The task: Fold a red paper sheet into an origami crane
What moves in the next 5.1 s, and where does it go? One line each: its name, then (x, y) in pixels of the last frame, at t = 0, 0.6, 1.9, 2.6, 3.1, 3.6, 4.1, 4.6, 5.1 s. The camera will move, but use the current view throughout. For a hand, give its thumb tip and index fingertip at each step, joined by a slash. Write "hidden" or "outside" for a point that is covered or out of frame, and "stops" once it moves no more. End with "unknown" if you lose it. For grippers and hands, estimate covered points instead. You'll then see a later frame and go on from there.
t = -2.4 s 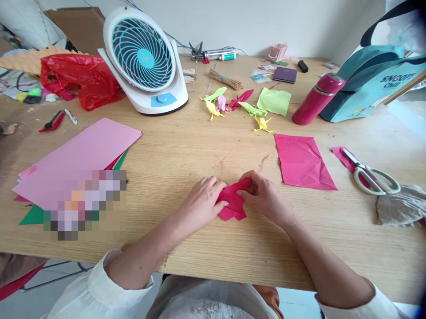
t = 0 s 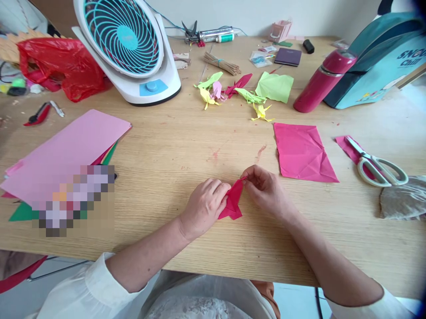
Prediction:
red folded origami paper: (232, 201) (232, 201) (223, 221) (226, 212) (222, 209) (227, 214) (227, 220) (231, 223) (231, 222)
left hand: (223, 195)/(229, 193) (221, 195)/(226, 197) (223, 213)/(227, 211) (239, 188)/(251, 196) (231, 200)/(249, 197) (239, 212)/(250, 210) (239, 218)/(248, 223) (238, 221)/(249, 231) (245, 218)/(250, 228)
right hand: (245, 184)/(243, 183) (245, 180)/(244, 180) (242, 205)/(237, 202) (260, 193)/(257, 191) (253, 189)/(252, 184) (240, 196)/(241, 179) (242, 195)/(240, 195) stops

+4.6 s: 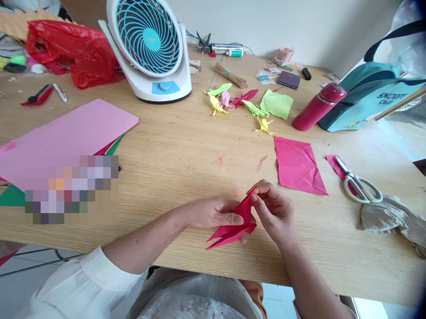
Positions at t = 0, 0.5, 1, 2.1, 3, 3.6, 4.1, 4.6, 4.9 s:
red folded origami paper: (238, 222) (237, 222) (241, 220) (249, 236) (249, 233) (247, 233) (243, 234) stops
left hand: (248, 220)/(253, 232) (252, 219)/(253, 230) (252, 217)/(251, 221) (234, 207)/(237, 210) (230, 205)/(238, 209) (229, 204)/(231, 209) (229, 200)/(231, 202) (230, 200)/(231, 200) (229, 200)/(234, 198)
right hand: (252, 196)/(251, 200) (250, 197)/(248, 200) (250, 197)/(249, 200) (237, 204)/(238, 204) (238, 204)/(235, 205) (236, 207)/(235, 208) (237, 205)/(235, 206) (236, 205)/(233, 208) (230, 211)/(233, 208)

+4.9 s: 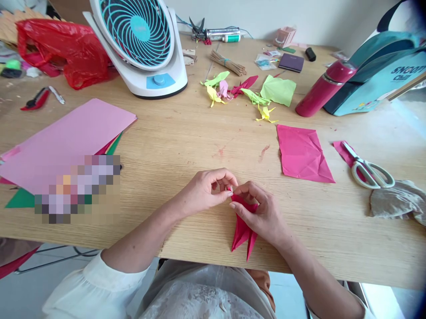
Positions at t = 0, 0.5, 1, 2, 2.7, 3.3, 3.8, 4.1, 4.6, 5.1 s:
red folded origami paper: (243, 226) (241, 225) (241, 224) (239, 214) (234, 209) (235, 209) (235, 207) (235, 208) (228, 208) (231, 200)
left hand: (230, 193)/(236, 190) (229, 192)/(239, 189) (235, 191)/(244, 188) (252, 209)/(257, 203) (249, 198)/(252, 195) (250, 197)/(249, 204) (248, 194)/(248, 202) (252, 196)/(251, 203) (245, 189)/(247, 193) (237, 187)/(248, 180)
right hand: (232, 203)/(235, 200) (235, 202)/(234, 199) (238, 201)/(236, 202) (252, 197)/(248, 197) (244, 203)/(237, 201) (245, 198)/(239, 194) (247, 196)/(239, 189) (247, 196)/(242, 192) (240, 205)/(228, 193) (238, 206)/(230, 200)

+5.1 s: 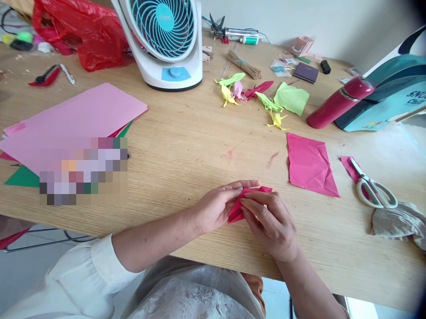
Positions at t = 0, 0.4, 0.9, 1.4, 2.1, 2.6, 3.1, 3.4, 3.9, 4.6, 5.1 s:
red folded origami paper: (240, 203) (240, 199) (245, 196) (242, 197) (235, 209) (232, 211) (231, 211) (232, 212) (231, 213) (232, 210) (232, 208)
left hand: (248, 190)/(259, 185) (247, 187)/(257, 181) (250, 187)/(260, 178) (242, 185)/(251, 181) (231, 199)/(234, 202) (224, 206)/(225, 210) (220, 215)/(231, 212) (219, 216)/(230, 212) (215, 219)/(227, 217) (210, 221)/(226, 217) (212, 222)/(228, 216)
right hand: (246, 209)/(240, 203) (244, 211)/(238, 203) (256, 195)/(262, 181) (252, 194)/(254, 180) (246, 206)/(244, 191) (239, 238)/(226, 226) (239, 238)/(228, 226) (240, 240)/(229, 228) (240, 241)/(228, 227) (233, 248)/(228, 227) (231, 255)/(225, 229)

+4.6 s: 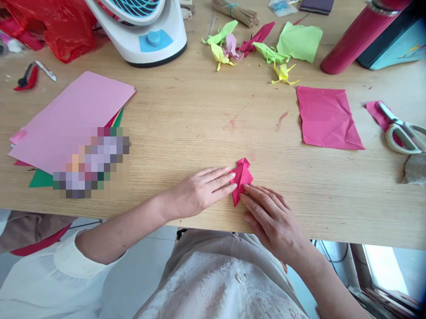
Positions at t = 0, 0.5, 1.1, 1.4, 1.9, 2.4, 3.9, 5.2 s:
left hand: (220, 193)/(236, 188) (222, 194)/(238, 186) (220, 193)/(234, 185) (219, 196)/(234, 185) (217, 194)/(239, 186) (216, 196)/(234, 184) (258, 163)/(269, 142) (273, 185)/(285, 163)
right hand: (247, 215)/(240, 196) (246, 221)/(236, 198) (245, 220)/(234, 202) (244, 219)/(233, 199) (240, 218)/(232, 195) (237, 216)/(233, 195) (238, 209)/(233, 191) (241, 225)/(233, 208)

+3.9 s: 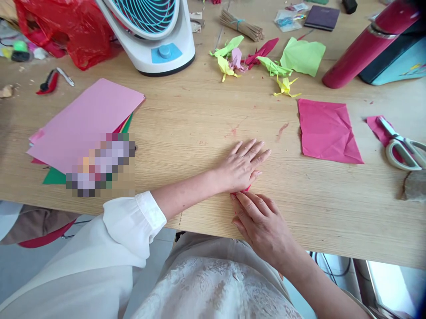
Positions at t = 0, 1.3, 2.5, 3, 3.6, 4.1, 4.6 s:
red folded origami paper: (246, 190) hidden (227, 172) (229, 177) (239, 216) (220, 174) (219, 173)
left hand: (258, 172)/(270, 151) (272, 194)/(284, 174) (270, 209)/(274, 177) (268, 216)/(278, 181) (270, 209)/(274, 172) (263, 204)/(268, 171) (264, 207)/(265, 169)
right hand: (236, 216)/(232, 199) (238, 232)/(232, 215) (283, 170)/(272, 160) (275, 163)/(268, 156) (278, 160)/(274, 152) (277, 157)/(274, 149) (276, 158)/(272, 148)

